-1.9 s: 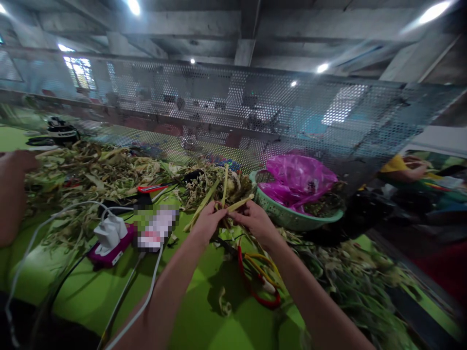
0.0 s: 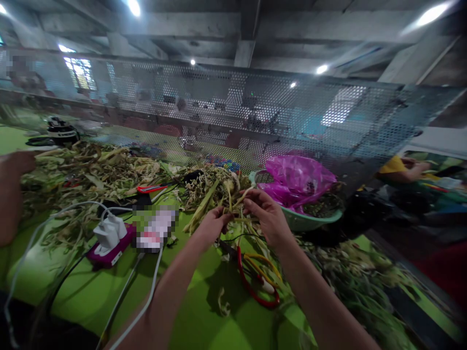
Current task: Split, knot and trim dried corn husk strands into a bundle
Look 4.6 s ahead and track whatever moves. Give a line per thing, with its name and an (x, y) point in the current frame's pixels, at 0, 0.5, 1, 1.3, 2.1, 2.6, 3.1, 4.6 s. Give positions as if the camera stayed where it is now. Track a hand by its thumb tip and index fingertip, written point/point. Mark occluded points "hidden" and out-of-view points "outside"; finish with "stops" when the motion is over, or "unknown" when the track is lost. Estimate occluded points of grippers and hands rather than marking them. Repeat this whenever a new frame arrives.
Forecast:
left hand: (237, 214)/(235, 216) (237, 212)/(233, 216) (235, 214)/(232, 216) (237, 218)/(233, 218) (238, 221)/(234, 217) (244, 231)/(238, 223) (233, 211)/(230, 207) (233, 210)/(237, 208)
right hand: (246, 200)/(244, 195) (236, 209)/(237, 212) (238, 208)/(238, 214) (234, 210)/(234, 214) (235, 213)/(231, 204) (235, 215)/(234, 213) (223, 226)/(226, 200) (238, 214)/(225, 197)

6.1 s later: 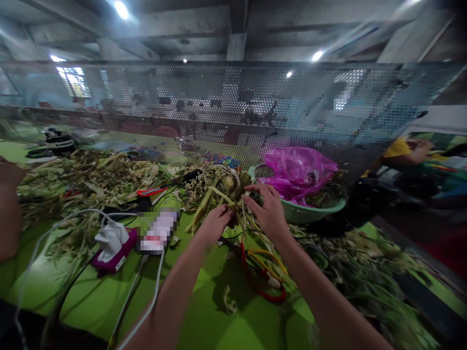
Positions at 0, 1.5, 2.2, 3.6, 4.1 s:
knotted corn husk strands: (236, 206) (236, 208) (232, 206) (222, 206) (222, 205)
left hand: (237, 210)/(238, 216) (236, 209)/(236, 212) (234, 210)/(230, 208) (222, 199)/(217, 204) (221, 198)/(216, 204)
right hand: (245, 196)/(245, 191) (238, 204)/(242, 206) (244, 198)/(244, 193) (236, 210)/(231, 210) (239, 208)/(234, 206)

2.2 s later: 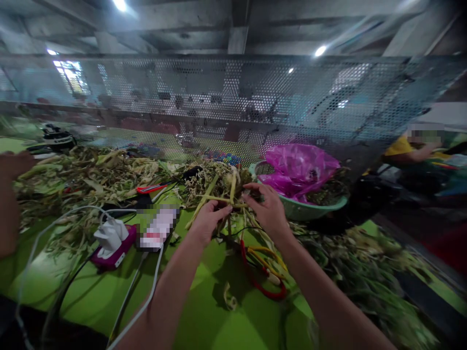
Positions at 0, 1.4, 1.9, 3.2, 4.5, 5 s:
knotted corn husk strands: (233, 203) (223, 203) (223, 202) (237, 206) (228, 207) (230, 208)
left hand: (235, 207)/(231, 205) (223, 196)/(217, 201) (222, 195)/(217, 201) (240, 212)/(242, 211) unknown
right hand: (245, 195)/(246, 190) (237, 207)/(232, 207) (240, 205)/(235, 203) (239, 200)/(239, 202) (228, 208)/(232, 208) (229, 208)/(232, 206)

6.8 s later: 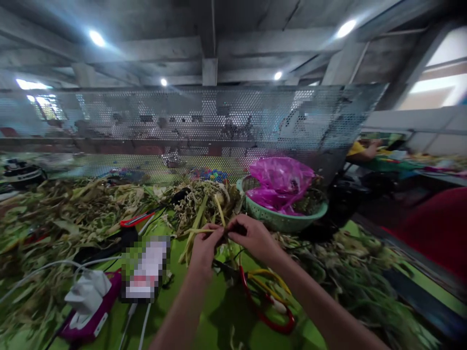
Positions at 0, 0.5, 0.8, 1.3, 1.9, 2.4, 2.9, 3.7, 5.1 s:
right hand: (231, 234)/(229, 231) (230, 233)/(227, 228) (224, 235)/(225, 229) (224, 233)/(226, 226) (225, 230)/(228, 231) (224, 230)/(227, 232) (231, 235)/(226, 231) (233, 227)/(229, 226) (226, 242)/(230, 248)

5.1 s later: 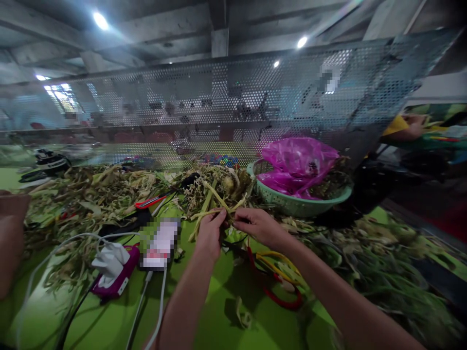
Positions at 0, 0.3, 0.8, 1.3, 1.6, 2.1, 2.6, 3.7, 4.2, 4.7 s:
right hand: (234, 223)/(239, 229) (233, 215)/(233, 217) (233, 221)/(227, 215) (232, 229)/(222, 227) (236, 217)/(231, 215) (235, 221)/(229, 216) (234, 215)/(233, 215) (235, 214)/(231, 210) (235, 212)/(236, 209) (238, 208)/(239, 207)

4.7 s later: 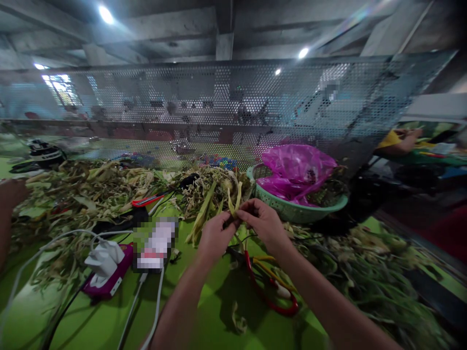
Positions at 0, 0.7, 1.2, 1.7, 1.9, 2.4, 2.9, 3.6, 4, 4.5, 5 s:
knotted corn husk strands: (235, 215) (233, 219) (233, 219) (234, 218) (236, 217) (231, 216) (228, 217) (232, 220) (226, 213) (230, 212) (224, 214)
left hand: (240, 224)/(237, 226) (239, 222)/(231, 221) (234, 227)/(230, 222) (231, 229)/(230, 224) (231, 232)/(233, 228) (233, 228)/(229, 224) (237, 229)/(231, 225) (238, 223)/(237, 219) (226, 210)/(222, 209) (231, 212)/(225, 205) (221, 207)/(220, 206)
right hand: (238, 211)/(239, 210) (239, 211)/(237, 214) (239, 223)/(238, 226) (238, 225)/(239, 228) (241, 227)/(241, 232) (239, 222)/(229, 217) (236, 225)/(228, 218) (241, 222)/(238, 219) (235, 217)/(234, 217) (232, 226)/(233, 230) (227, 237)/(232, 243)

